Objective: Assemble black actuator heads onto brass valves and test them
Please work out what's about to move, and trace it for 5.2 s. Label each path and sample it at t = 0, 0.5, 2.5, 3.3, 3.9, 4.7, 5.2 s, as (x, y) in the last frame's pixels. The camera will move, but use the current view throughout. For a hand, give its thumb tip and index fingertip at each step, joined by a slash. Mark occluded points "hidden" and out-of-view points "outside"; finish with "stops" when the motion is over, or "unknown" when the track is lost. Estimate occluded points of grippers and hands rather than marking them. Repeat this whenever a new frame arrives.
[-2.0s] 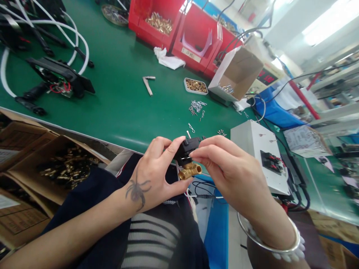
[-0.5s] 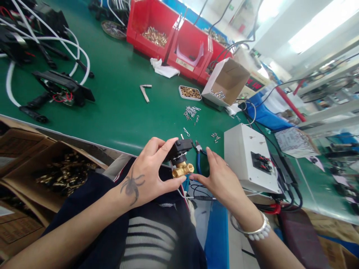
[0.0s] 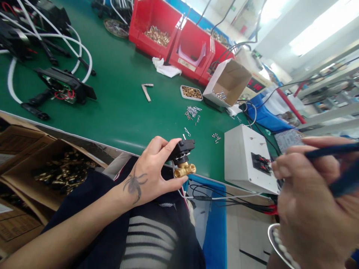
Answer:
blue-handled pliers: hidden hidden (339, 158) outside outside (206, 163) (255, 154)
left hand: (182, 172)/(182, 141) (183, 173)/(184, 142) (185, 173)/(185, 142) (185, 173)/(186, 140) (185, 173)/(188, 142) stops

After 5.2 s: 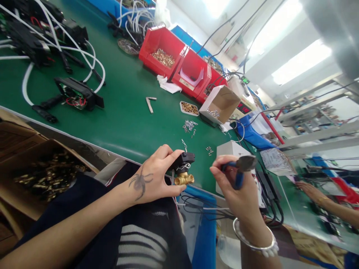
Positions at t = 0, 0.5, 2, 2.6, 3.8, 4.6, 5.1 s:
blue-handled pliers: (240, 167) (199, 173) (290, 182) (236, 167) hidden (207, 175) (284, 171)
left hand: (181, 183)/(186, 154) (184, 184)/(187, 157) (184, 182)/(186, 152) (184, 182)/(186, 153) (183, 182)/(182, 168) stops
right hand: (208, 168)/(208, 164) (193, 167)/(187, 166) (234, 169)/(235, 164) (208, 169)/(208, 165) unknown

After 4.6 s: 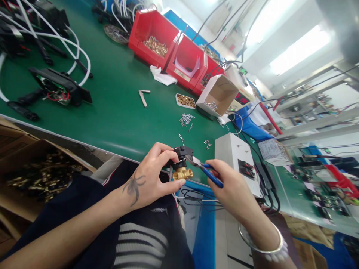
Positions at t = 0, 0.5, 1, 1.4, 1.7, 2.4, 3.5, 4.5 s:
blue-handled pliers: (206, 170) (288, 163) (205, 165) (255, 163) (237, 163) (269, 160) (202, 167) (202, 171)
left hand: (180, 178)/(179, 164) (181, 179)/(179, 164) (180, 178)/(177, 164) (181, 177)/(180, 145) (183, 178)/(183, 146) stops
right hand: (220, 170)/(213, 166) (236, 162)/(235, 157) (220, 168)/(213, 163) (229, 162)/(224, 157) (227, 164)/(222, 159) (230, 159)/(228, 154) (220, 166)/(216, 162) (217, 169)/(211, 165)

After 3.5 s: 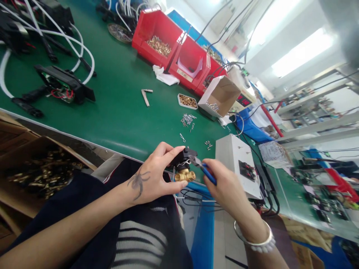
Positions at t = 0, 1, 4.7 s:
brass valve with black actuator head: (184, 164) (184, 165) (216, 202)
blue-handled pliers: (203, 167) (203, 171) (197, 158)
left hand: (184, 180)/(187, 147) (184, 181)/(186, 148) (203, 215)/(215, 178)
right hand: (221, 167)/(217, 162) (217, 169)/(211, 166) (269, 189)/(222, 171)

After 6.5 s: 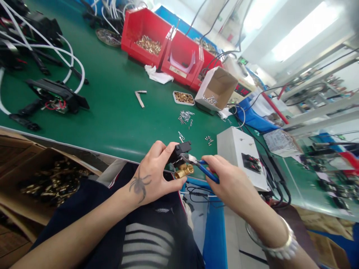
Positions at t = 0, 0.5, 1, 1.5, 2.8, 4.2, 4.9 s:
blue-handled pliers: (201, 167) (279, 157) (203, 164) (312, 154) (292, 154) (214, 157) (204, 159)
left hand: (182, 173)/(182, 148) (183, 175)/(183, 148) (185, 173)/(185, 147) (186, 174)/(186, 147) (188, 174)/(187, 147) stops
right hand: (218, 166)/(209, 163) (240, 155)/(238, 147) (220, 165)/(210, 162) (249, 151)/(253, 142) (244, 150)/(242, 144) (225, 154)/(220, 149) (215, 156)/(210, 153)

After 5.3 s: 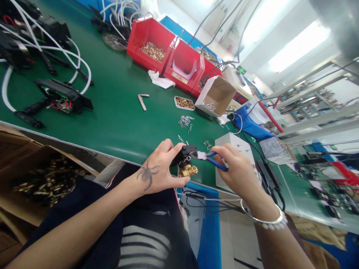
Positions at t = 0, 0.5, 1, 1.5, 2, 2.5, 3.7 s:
brass valve with black actuator head: (187, 161) (189, 160) (189, 162) (190, 162) (190, 162) (186, 165) outside
blue-handled pliers: (210, 158) (249, 157) (230, 157) (207, 164) (237, 164) (199, 161) (311, 229)
left hand: (188, 175)/(188, 149) (188, 177)/(190, 149) (189, 177)/(191, 149) (190, 178)/(191, 150) (189, 177)/(191, 150) (182, 179)/(183, 151) outside/(290, 264)
right hand: (215, 158)/(210, 155) (231, 152)/(229, 145) (226, 156)/(221, 151) (223, 161)/(215, 157) (220, 162)/(214, 157) (195, 162)/(199, 155) outside/(305, 254)

